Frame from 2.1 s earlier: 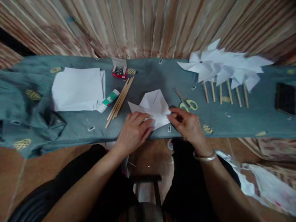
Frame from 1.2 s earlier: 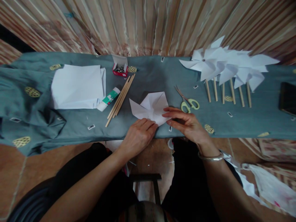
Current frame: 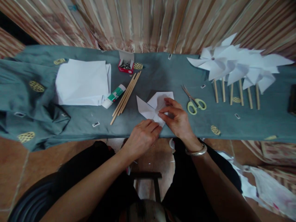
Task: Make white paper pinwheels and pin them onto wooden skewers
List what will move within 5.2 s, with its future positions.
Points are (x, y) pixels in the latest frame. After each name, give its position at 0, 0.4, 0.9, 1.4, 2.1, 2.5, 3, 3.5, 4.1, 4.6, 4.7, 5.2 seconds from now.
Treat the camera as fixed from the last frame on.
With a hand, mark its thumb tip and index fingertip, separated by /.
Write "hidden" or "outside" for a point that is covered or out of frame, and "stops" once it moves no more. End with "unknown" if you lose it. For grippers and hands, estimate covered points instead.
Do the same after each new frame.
left hand: (159, 132)/(160, 131) (158, 133)/(159, 131) (160, 133)/(163, 129) (161, 133)/(162, 128) (160, 133)/(162, 129) (161, 133)/(162, 129) (161, 133)/(162, 130) (160, 133)/(161, 130) (157, 128)/(159, 127) (148, 120)/(152, 117) (148, 120)/(151, 117) (155, 123)/(158, 121)
right hand: (160, 114)/(159, 114) (159, 114)/(159, 115) (159, 113)/(159, 114) (166, 116)/(164, 115) (163, 116)/(162, 116) (162, 116)/(162, 116) (164, 117)/(157, 114) (161, 121)/(152, 113) (161, 122)/(152, 114) (162, 118)/(153, 111) (161, 119)/(153, 112) (162, 121)/(153, 114)

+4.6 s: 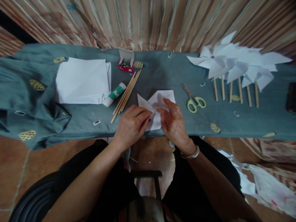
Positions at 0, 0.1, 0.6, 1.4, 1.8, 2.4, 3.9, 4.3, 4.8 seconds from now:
white paper pinwheel: (156, 110) (156, 110) (156, 110) (159, 108) (160, 108) (160, 115) (162, 117) (161, 115) (160, 114)
left hand: (149, 117)/(152, 115) (148, 117)/(152, 114) (156, 120)/(158, 119) (157, 126)/(161, 120) (158, 127)/(161, 119) (142, 116)/(150, 110) (157, 135)/(157, 134) stops
right hand: (162, 116)/(154, 109) (161, 116)/(154, 110) (163, 119)/(154, 112) (175, 102)/(172, 89) (171, 100)/(169, 86) (183, 116)/(183, 105) (170, 122)/(168, 121) (166, 119)/(166, 121) (164, 118)/(163, 119)

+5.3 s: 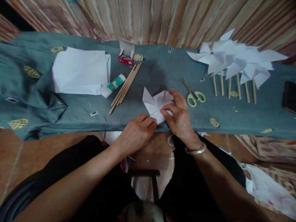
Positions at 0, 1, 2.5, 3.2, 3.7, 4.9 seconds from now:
left hand: (154, 128)/(153, 128) (155, 129)/(158, 125) (155, 127)/(159, 124) (155, 127)/(158, 124) (155, 128)/(160, 123) (139, 116)/(135, 110)
right hand: (162, 110)/(160, 112) (162, 111)/(158, 107) (162, 110)/(159, 108) (162, 110)/(159, 113) (163, 117)/(157, 111) (164, 115)/(156, 113)

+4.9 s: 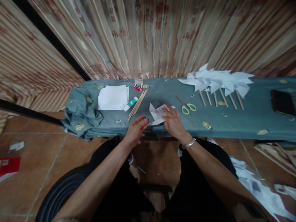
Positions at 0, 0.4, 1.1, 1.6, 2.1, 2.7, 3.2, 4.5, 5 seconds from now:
white paper pinwheel: (160, 115) (159, 113) (161, 109) (160, 109) (160, 110) (161, 110) (163, 111) (136, 95) (103, 87)
left hand: (147, 119)/(145, 116) (158, 111)/(159, 113) (164, 112)/(163, 110) (162, 110)/(161, 109) (161, 111)/(159, 110) (161, 112)/(159, 110) (162, 112)/(160, 111) (138, 97)/(135, 96) (106, 88)/(101, 85)
right hand: (166, 120)/(160, 120) (168, 119)/(160, 118) (160, 126)/(161, 112) (159, 127)/(160, 111) (158, 126)/(158, 111) (166, 117)/(167, 102) (166, 114)/(173, 100) (166, 104)/(166, 102) (146, 107)/(144, 107)

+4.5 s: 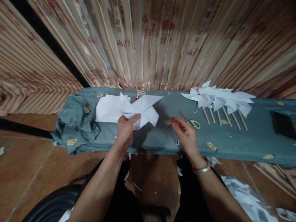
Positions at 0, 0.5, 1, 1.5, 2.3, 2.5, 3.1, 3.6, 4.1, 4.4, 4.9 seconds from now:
white paper pinwheel: (141, 112) (105, 102) (101, 101) (102, 103) (105, 103) (106, 103) (106, 104) (126, 107) (154, 114) (158, 114) (160, 116)
small metal thumbtack: hidden hidden hidden hidden hidden hidden hidden (156, 113) (169, 118) (165, 122) (163, 121)
left hand: (143, 115)/(140, 112) (109, 104)/(103, 100) (103, 104)/(98, 101) (104, 105)/(101, 102) (106, 105)/(103, 101) (105, 105)/(103, 101) (106, 105)/(103, 100) (128, 110)/(125, 106) (154, 117)/(152, 115) (159, 117)/(156, 114) (163, 119)/(160, 116)
right hand: (173, 123)/(171, 119) (149, 122)/(147, 122) (143, 97)/(142, 98) (141, 99)/(141, 99) (139, 99)/(140, 100) (139, 98)/(140, 100) (140, 98)/(140, 99) (157, 114)/(159, 114) (165, 124)/(168, 124) (165, 124)/(164, 125) (163, 123)/(163, 124)

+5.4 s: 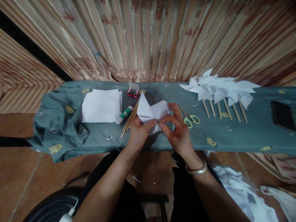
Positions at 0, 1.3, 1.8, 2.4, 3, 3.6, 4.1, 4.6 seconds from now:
right hand: (159, 124)/(160, 125) (158, 122)/(166, 110) (156, 123)/(171, 105) (157, 122)/(167, 107) (157, 123)/(165, 109) (157, 123)/(165, 111) (156, 123)/(163, 115) (156, 123)/(163, 111)

